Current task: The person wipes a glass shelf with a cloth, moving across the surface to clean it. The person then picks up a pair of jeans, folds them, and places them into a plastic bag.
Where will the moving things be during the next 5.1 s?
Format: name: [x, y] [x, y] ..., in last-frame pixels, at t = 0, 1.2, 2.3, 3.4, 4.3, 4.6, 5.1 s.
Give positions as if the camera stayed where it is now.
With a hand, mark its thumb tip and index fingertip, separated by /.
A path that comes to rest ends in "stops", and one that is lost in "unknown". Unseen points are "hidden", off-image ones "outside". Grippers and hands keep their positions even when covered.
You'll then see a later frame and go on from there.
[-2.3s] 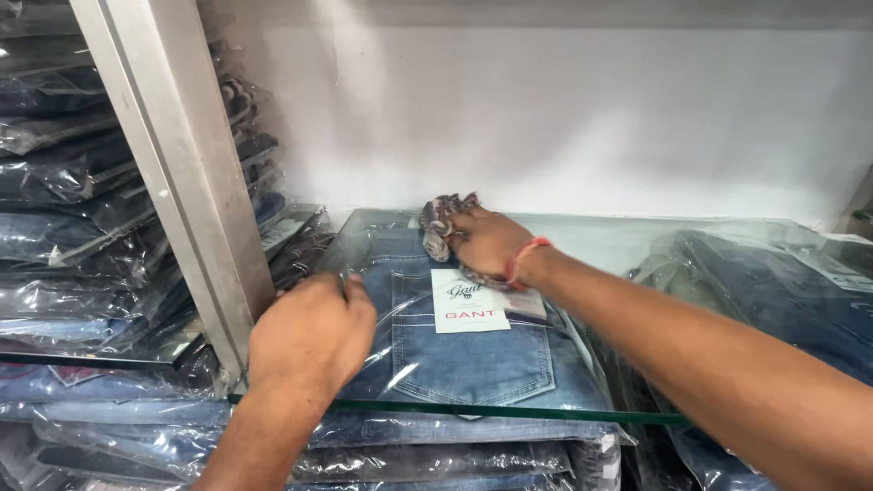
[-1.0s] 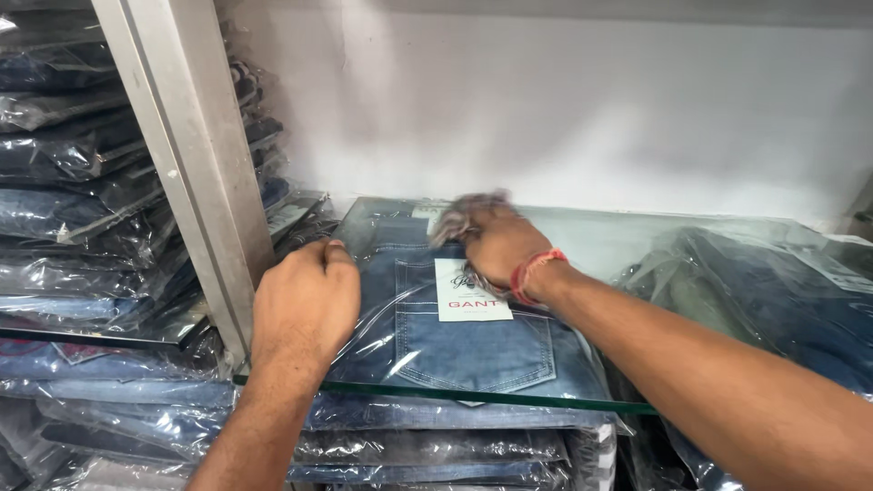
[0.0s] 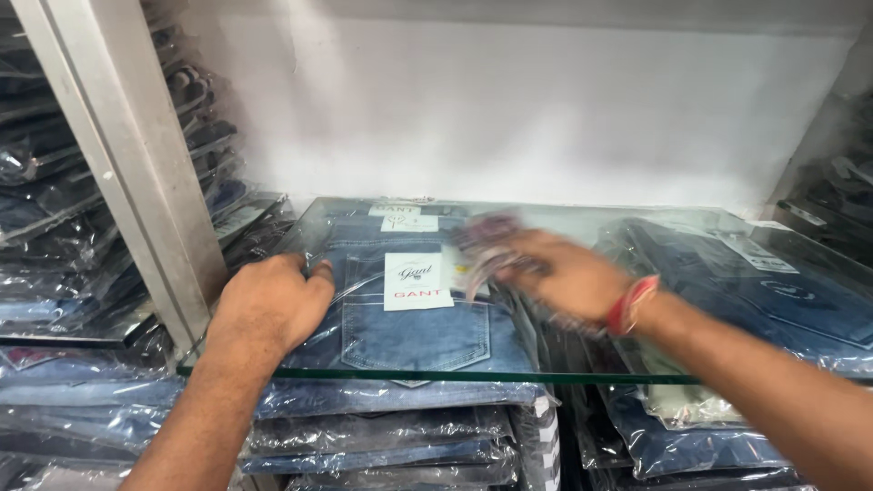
patterned cleaning cloth: [494, 248] [595, 222] [620, 217] [643, 215] [706, 219] [654, 221] [717, 235]
left hand: [322, 267]/[301, 283] [521, 258]/[505, 245] [524, 244]/[505, 245] [529, 256]/[507, 241] [594, 244]/[577, 236] [592, 247]/[578, 235] [609, 247]/[586, 234]
right hand: [508, 276]/[501, 250] [568, 249]/[570, 230] [593, 239]/[587, 216] [611, 228]/[627, 208] [677, 238]/[671, 215] [649, 251]/[653, 220] [717, 256]/[718, 237]

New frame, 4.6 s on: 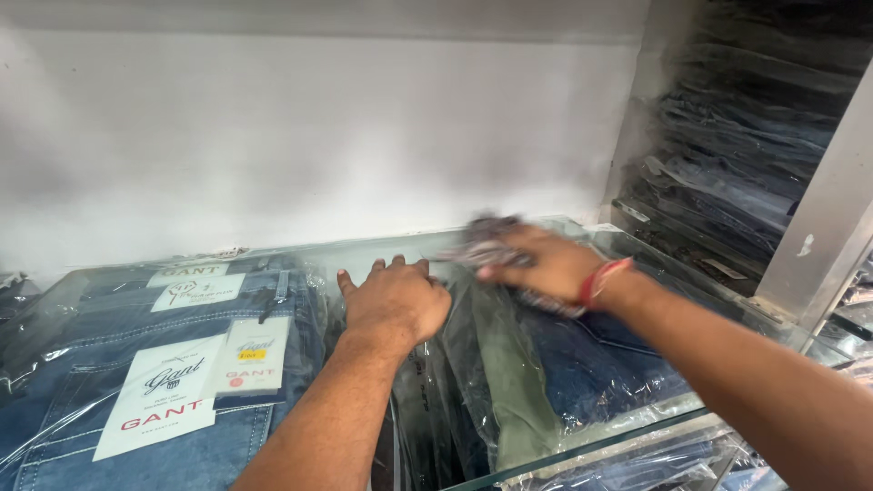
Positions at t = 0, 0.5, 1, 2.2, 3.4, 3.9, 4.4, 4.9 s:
patterned cleaning cloth: [494, 243] [554, 250] [559, 256] [561, 231] [415, 260] [418, 259] [403, 249] [394, 241]
left hand: [427, 285]/[420, 270] [444, 284]/[427, 268] [455, 286]/[433, 269] [437, 244]/[398, 262] [338, 286]/[335, 297] [335, 272]/[340, 305] [339, 276]/[340, 299] [334, 266]/[341, 294]
right hand: [489, 279]/[497, 240] [553, 275]/[559, 249] [561, 278]/[564, 245] [516, 245]/[532, 227] [429, 285]/[423, 278] [430, 284]/[425, 271] [384, 283]/[377, 266] [369, 276]/[371, 257]

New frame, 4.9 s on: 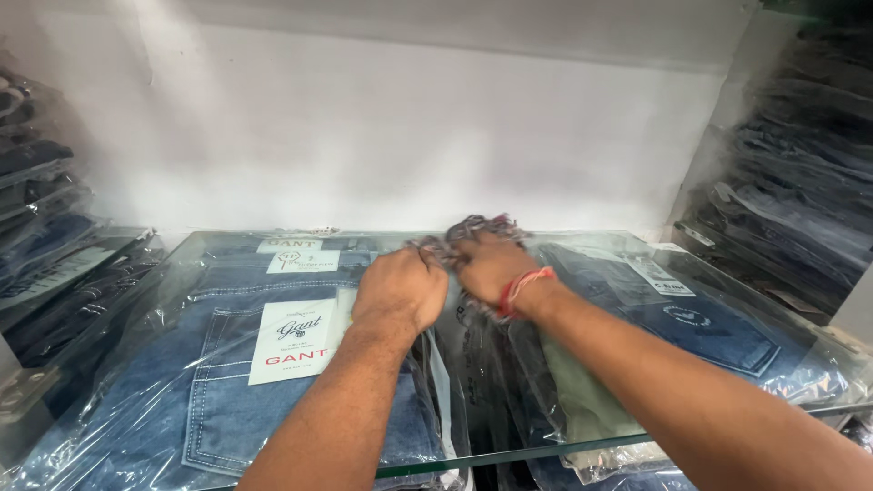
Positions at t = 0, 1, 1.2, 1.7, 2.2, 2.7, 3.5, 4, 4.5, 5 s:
patterned cleaning cloth: [473, 236] [438, 244] [396, 281] [388, 279] [388, 283] [391, 260] [381, 240] [333, 239] [322, 243] [304, 270]
left hand: [425, 252]/[422, 279] [363, 252]/[360, 285] [363, 257]/[361, 291] [350, 238]/[354, 279] [351, 232]/[352, 288] [362, 246]/[351, 288] [273, 274]/[270, 308] [256, 255]/[258, 285] [236, 248]/[247, 284] [225, 246]/[237, 297]
right hand: [450, 265]/[448, 249] [415, 269]/[419, 250] [407, 311]/[397, 300] [385, 330]/[374, 315] [383, 301]/[370, 282] [389, 288]/[381, 270] [347, 259]/[352, 243] [310, 265]/[311, 242] [316, 278]/[315, 275] [295, 315]/[302, 260]

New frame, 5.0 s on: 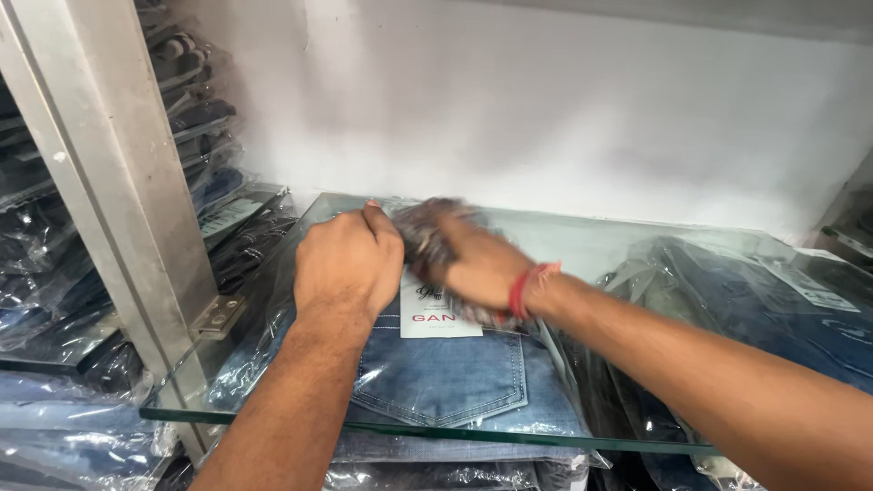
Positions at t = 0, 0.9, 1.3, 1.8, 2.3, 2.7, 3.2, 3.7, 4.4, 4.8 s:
patterned cleaning cloth: [431, 237] [453, 217] [360, 258] [343, 297] [389, 289] [522, 331] [445, 326] [610, 333] [763, 358] [762, 349]
left hand: [373, 206]/[372, 256] [337, 278]/[327, 289] [273, 237]/[290, 289] [281, 251]/[289, 285] [342, 294]/[330, 300] [383, 337]/[354, 300] [377, 344]/[353, 316] [512, 324]/[469, 318] [573, 367]/[519, 330] [619, 371]/[596, 328]
right hand: [422, 279]/[427, 228] [451, 236]/[453, 217] [381, 284]/[377, 262] [337, 359]/[337, 312] [367, 341]/[381, 296] [501, 367]/[526, 339] [418, 374]/[439, 354] [580, 374]/[583, 354] [755, 382]/[763, 366] [789, 385]/[772, 350]

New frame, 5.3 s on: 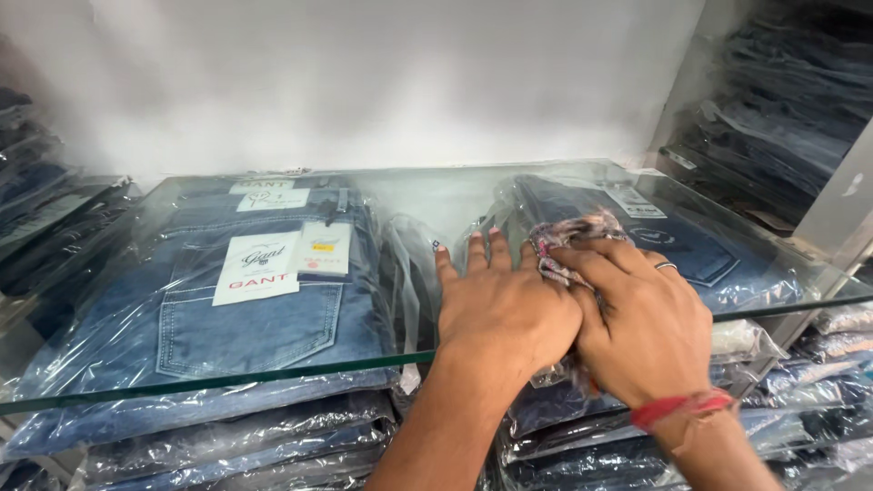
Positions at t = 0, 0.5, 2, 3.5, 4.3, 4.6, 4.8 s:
patterned cleaning cloth: [573, 245] [696, 226] [414, 223] [220, 249] [138, 294] [100, 250] [123, 291]
left hand: [554, 279]/[522, 241] [546, 281]/[519, 248] [382, 264]/[368, 235] [154, 264]/[166, 278] [33, 227]/[78, 264] outside/[58, 241] outside/[50, 236]
right hand: [576, 285]/[561, 259] [674, 244]/[670, 228] [421, 259]/[420, 238] [250, 288]/[246, 262] [118, 330]/[126, 300] [79, 333]/[106, 302] [120, 327]/[120, 311]

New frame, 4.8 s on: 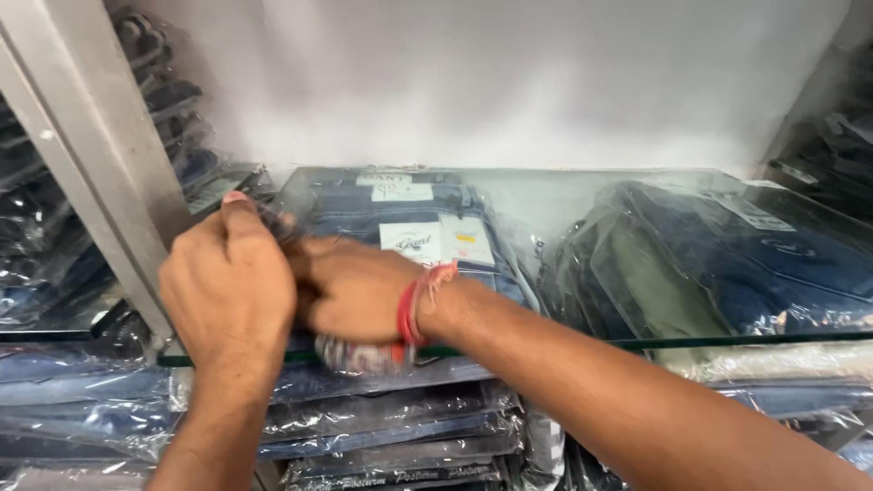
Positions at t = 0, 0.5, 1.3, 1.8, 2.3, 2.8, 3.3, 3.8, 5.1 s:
patterned cleaning cloth: [300, 266] [374, 241] [590, 206] [338, 220] [339, 205] [368, 163] [376, 164] [407, 175] [495, 171]
left hand: [230, 191]/[257, 211] [268, 207]/[278, 241] [318, 235]/[310, 249] [311, 244]/[289, 244] [308, 214]/[294, 221] [311, 214]/[301, 215] [309, 203]/[304, 226] [313, 208]/[306, 236] [349, 229]/[316, 208]
right hand: [303, 298]/[292, 284] [407, 261]/[373, 240] [537, 227]/[543, 211] [358, 261]/[333, 239] [350, 258]/[339, 228] [370, 180]/[369, 165] [368, 179]/[369, 163] [411, 193]/[403, 182] [473, 195]/[477, 181]

